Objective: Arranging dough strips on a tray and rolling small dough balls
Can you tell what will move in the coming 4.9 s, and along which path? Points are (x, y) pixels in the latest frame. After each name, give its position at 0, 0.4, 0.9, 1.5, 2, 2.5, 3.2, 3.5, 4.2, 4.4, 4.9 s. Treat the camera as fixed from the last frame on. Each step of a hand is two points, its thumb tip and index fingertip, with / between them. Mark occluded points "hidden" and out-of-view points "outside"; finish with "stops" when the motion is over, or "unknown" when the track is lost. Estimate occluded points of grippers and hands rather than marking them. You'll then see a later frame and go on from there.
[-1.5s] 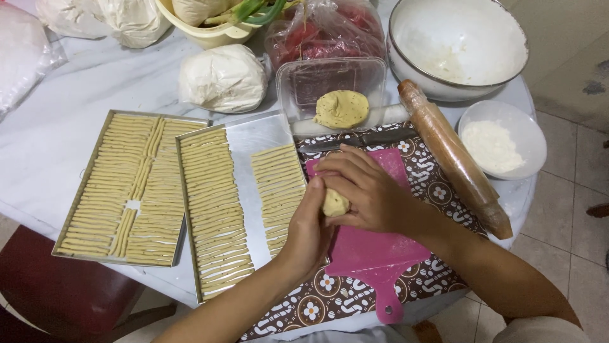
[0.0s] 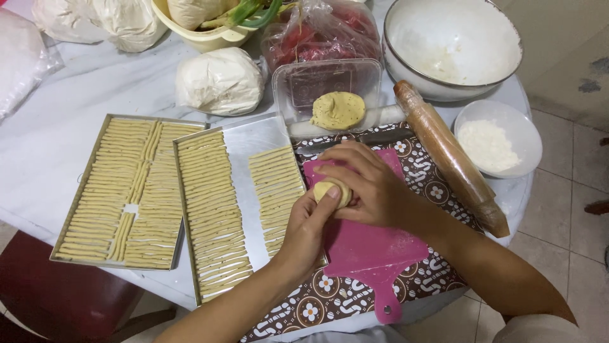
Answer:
small yellow dough ball: (333, 193) (336, 196) (338, 200) (334, 199) (340, 197) (339, 199) (323, 216) (319, 217) (355, 204) (360, 189) (320, 201)
left hand: (335, 187)/(344, 195) (343, 190)/(351, 197) (337, 189)/(345, 201) (352, 199)/(343, 196) (339, 183)/(346, 181) (328, 186)/(341, 195) (315, 178)/(330, 191) (317, 180)/(330, 195) (296, 181)/(344, 175) (296, 179)/(346, 168) (297, 176)/(343, 177)
right hand: (320, 211)/(319, 175) (325, 201)/(322, 181) (321, 214)/(317, 182) (326, 207)/(321, 187) (325, 204)/(320, 183) (329, 229)/(315, 181) (345, 158)/(348, 128) (339, 154)/(339, 129) (326, 211)/(319, 190) (361, 192)/(336, 186) (332, 252)/(313, 186)

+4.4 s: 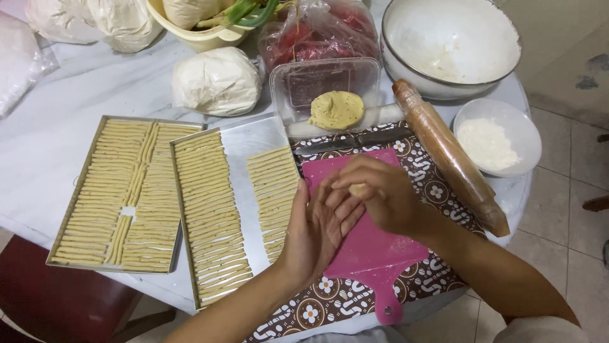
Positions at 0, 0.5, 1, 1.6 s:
small yellow dough ball: (360, 191) (319, 203) (328, 226) (328, 206)
left hand: (295, 181)/(346, 169) (297, 178)/(343, 178) (333, 193)/(341, 189) (299, 177)/(333, 182)
right hand: (361, 193)/(336, 188) (333, 255)/(313, 187) (346, 156)/(343, 136) (326, 214)/(317, 171)

